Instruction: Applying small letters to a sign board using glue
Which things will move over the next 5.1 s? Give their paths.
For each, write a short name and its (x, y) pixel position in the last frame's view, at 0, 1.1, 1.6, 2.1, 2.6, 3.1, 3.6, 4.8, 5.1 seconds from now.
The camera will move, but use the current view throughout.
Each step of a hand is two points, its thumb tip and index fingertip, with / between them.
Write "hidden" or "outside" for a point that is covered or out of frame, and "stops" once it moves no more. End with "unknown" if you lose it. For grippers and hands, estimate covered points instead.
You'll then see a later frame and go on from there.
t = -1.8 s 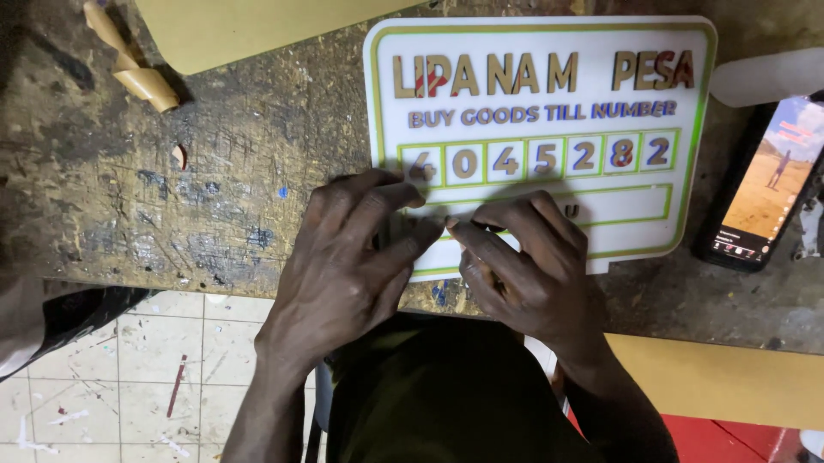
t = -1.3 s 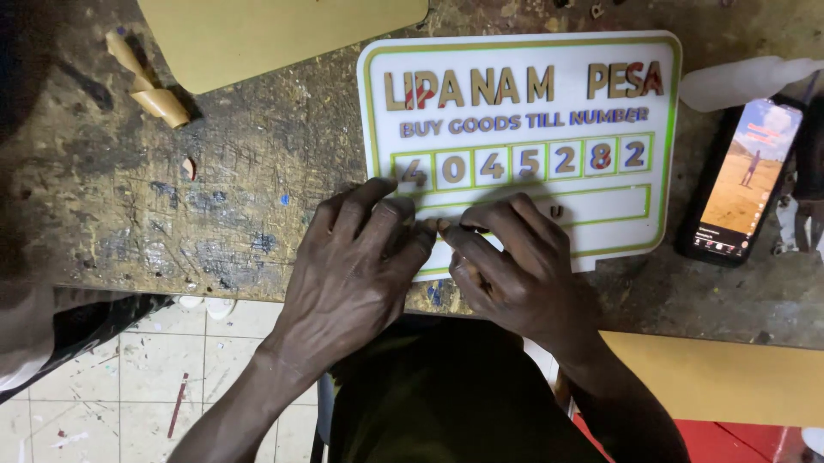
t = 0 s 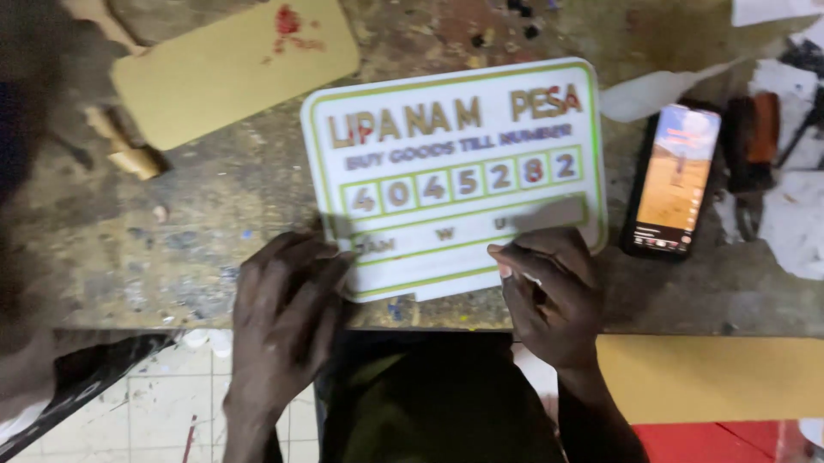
translucent glue squeeze bottle: (646, 95) (629, 85) (650, 89) (512, 227) (498, 264) (498, 267) (505, 263) (535, 261) (536, 264)
small gold letter E: hidden hidden hidden hidden (441, 285) (441, 287) (450, 282) (336, 267) (334, 264)
left hand: (338, 289)/(343, 257) (534, 27)/outside (525, 23)/(530, 1) (407, 229)/(401, 209) (431, 298)/(436, 299) (434, 302)/(441, 299) (437, 303)/(445, 293) (338, 277)/(330, 262) (335, 275)/(326, 263)
right hand: (512, 261)/(495, 246) (631, 93)/(649, 61) (649, 96)/(688, 62) (480, 263)/(486, 236) (447, 295)/(471, 258) (447, 288)/(470, 257) (459, 281)/(481, 255) (517, 273)/(539, 245) (527, 270)/(543, 249)

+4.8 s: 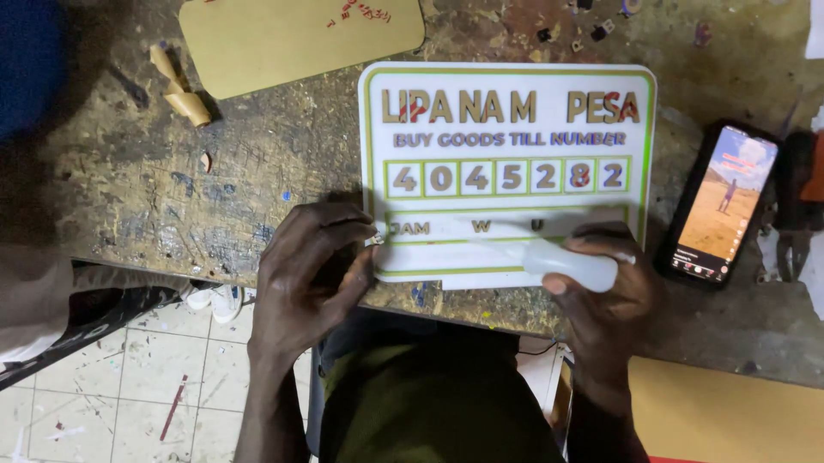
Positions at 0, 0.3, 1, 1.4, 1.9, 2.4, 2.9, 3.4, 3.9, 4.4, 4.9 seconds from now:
translucent glue squeeze bottle: (569, 266) (571, 267) (559, 266) (555, 265) (556, 270) (560, 268) (582, 269) (763, 136) (708, 110) stops
small gold letter E: (375, 239) (373, 236) (380, 238) (379, 236) (379, 235) (378, 234) (379, 235) (439, 258) (457, 263) (452, 257) (455, 238)
left hand: (375, 249)/(370, 234) (373, 247)/(366, 233) (376, 246)/(375, 231) (375, 242)/(376, 228) (374, 241)/(375, 228) (374, 242)/(374, 231) (374, 241)/(375, 233) (431, 265)/(438, 250) (449, 272)/(451, 254) (442, 271)/(448, 245) (430, 263)/(437, 236)
right hand: (550, 275)/(576, 250) (563, 273)/(579, 255) (546, 272)/(571, 249) (541, 271)/(567, 250) (542, 274)/(566, 260) (547, 277)/(570, 255) (566, 275)/(590, 259) (729, 153)/(797, 135) (611, 240)/(602, 236) (454, 262)/(461, 255) (462, 242)/(470, 237)

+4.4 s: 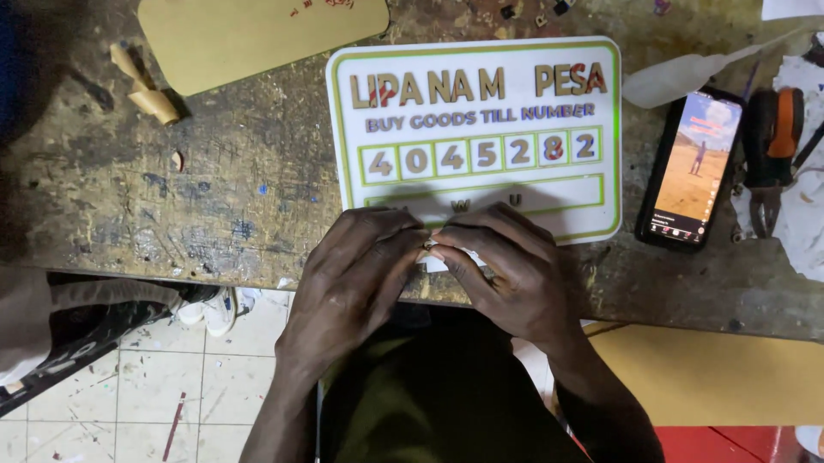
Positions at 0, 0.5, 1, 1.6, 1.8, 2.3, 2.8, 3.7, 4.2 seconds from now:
small gold letter E: (429, 242) (430, 223) (410, 208) (407, 206) (407, 207) (412, 215) stops
left hand: (419, 256)/(423, 229) (407, 248)/(411, 222) (375, 221)/(386, 204) (380, 217)/(394, 205) (385, 222)/(396, 205) (385, 231)/(405, 207) (385, 235)/(407, 211) (386, 232)/(404, 213) (385, 242)/(409, 214)
right hand: (432, 247)/(438, 239) (438, 227)/(445, 220) (414, 208)/(425, 211) (413, 207)/(433, 211) (414, 207)/(432, 209) (415, 209)/(431, 210) (417, 207)/(433, 211) (416, 210)/(419, 201) (418, 207)/(416, 204)

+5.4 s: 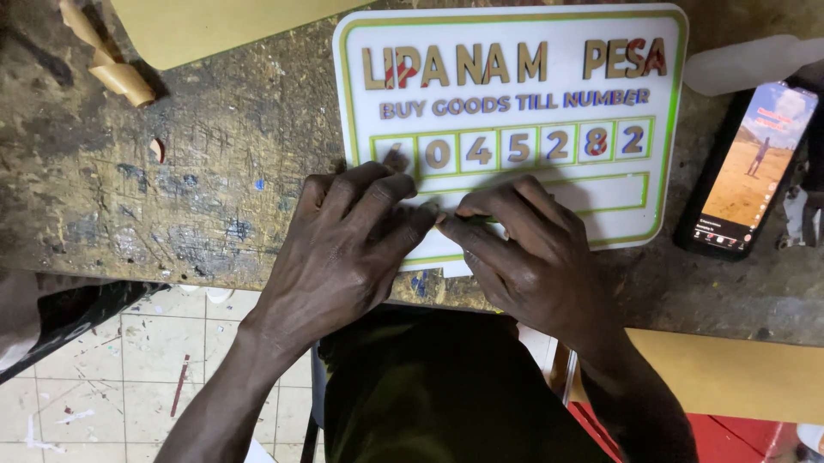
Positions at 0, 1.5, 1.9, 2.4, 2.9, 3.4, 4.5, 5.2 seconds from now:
left hand: (405, 236)/(430, 205) (412, 239)/(438, 210) (393, 225)/(431, 198) (410, 232)/(433, 207) (383, 221)/(406, 187) (415, 226)/(421, 202) (444, 222)/(440, 207) (437, 205)/(429, 204)
right hand: (464, 227)/(444, 222) (452, 254)/(446, 223) (453, 252)/(438, 221) (449, 254)/(439, 221) (459, 250)/(450, 216) (462, 248)/(450, 217) (487, 253)/(480, 229) (777, 148)/outside

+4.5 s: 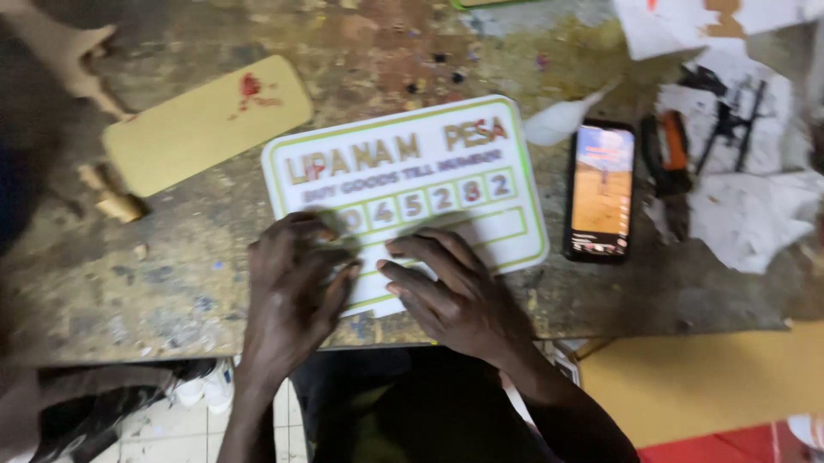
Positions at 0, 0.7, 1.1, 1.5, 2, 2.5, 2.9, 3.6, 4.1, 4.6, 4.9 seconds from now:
translucent glue squeeze bottle: (558, 122) (558, 122) (560, 117) (570, 123) (537, 124) (542, 126) (497, 188) (527, 173) (508, 183) (485, 226) (514, 253)
small gold letter M: hidden hidden hidden hidden hidden hidden hidden (478, 196) (458, 197) (334, 249) (321, 278)
left hand: (356, 266)/(353, 256) (317, 245)/(314, 247) (233, 281)/(235, 283) (310, 275)/(312, 272) (439, 67)/(460, 43) (450, 65)/(467, 37) (457, 194)/(454, 199) (473, 203)/(475, 187) (454, 214)/(444, 192) (330, 259)/(318, 249) (318, 287)/(312, 280)
right hand: (395, 286)/(383, 267) (599, 172)/(641, 124) (556, 135)/(571, 82) (559, 123)/(583, 69) (510, 125)/(526, 105) (514, 125)/(526, 119) (464, 206)/(473, 186) (483, 193)/(503, 172) (465, 198)/(488, 174) (473, 254)/(494, 207) (501, 273)/(520, 236)

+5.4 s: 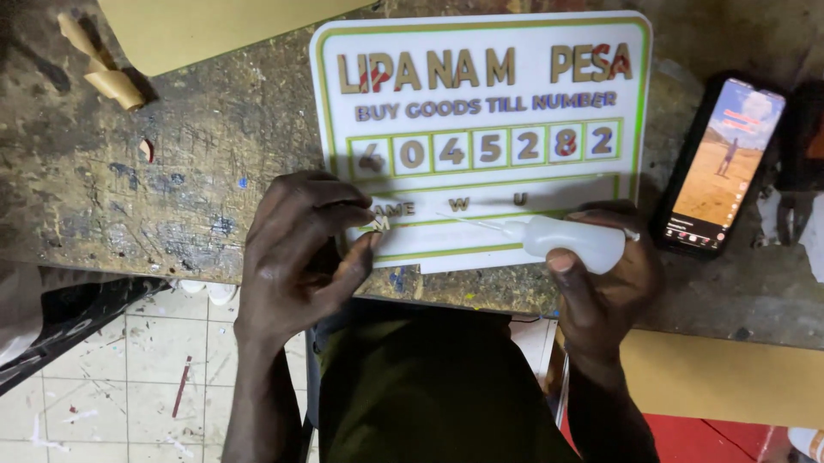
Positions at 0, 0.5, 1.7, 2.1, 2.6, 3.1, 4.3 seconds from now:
translucent glue squeeze bottle: (573, 242) (560, 232) (566, 230) (572, 232) (576, 239) (769, 151) (724, 93)
small gold letter M: (380, 223) (381, 220) (380, 218) (380, 217) (380, 217) (417, 234) (449, 220)
left hand: (377, 235)/(368, 219) (378, 229)/(370, 214) (376, 225)/(371, 213) (374, 225)/(370, 213) (374, 225)/(370, 213) (405, 241)/(405, 231) (443, 231)/(440, 203)
right hand: (561, 252)/(581, 225) (551, 249)/(573, 227) (555, 250)/(577, 232) (559, 252)/(584, 232) (564, 257)/(585, 236) (713, 161)/(779, 107) (457, 218)/(459, 213)

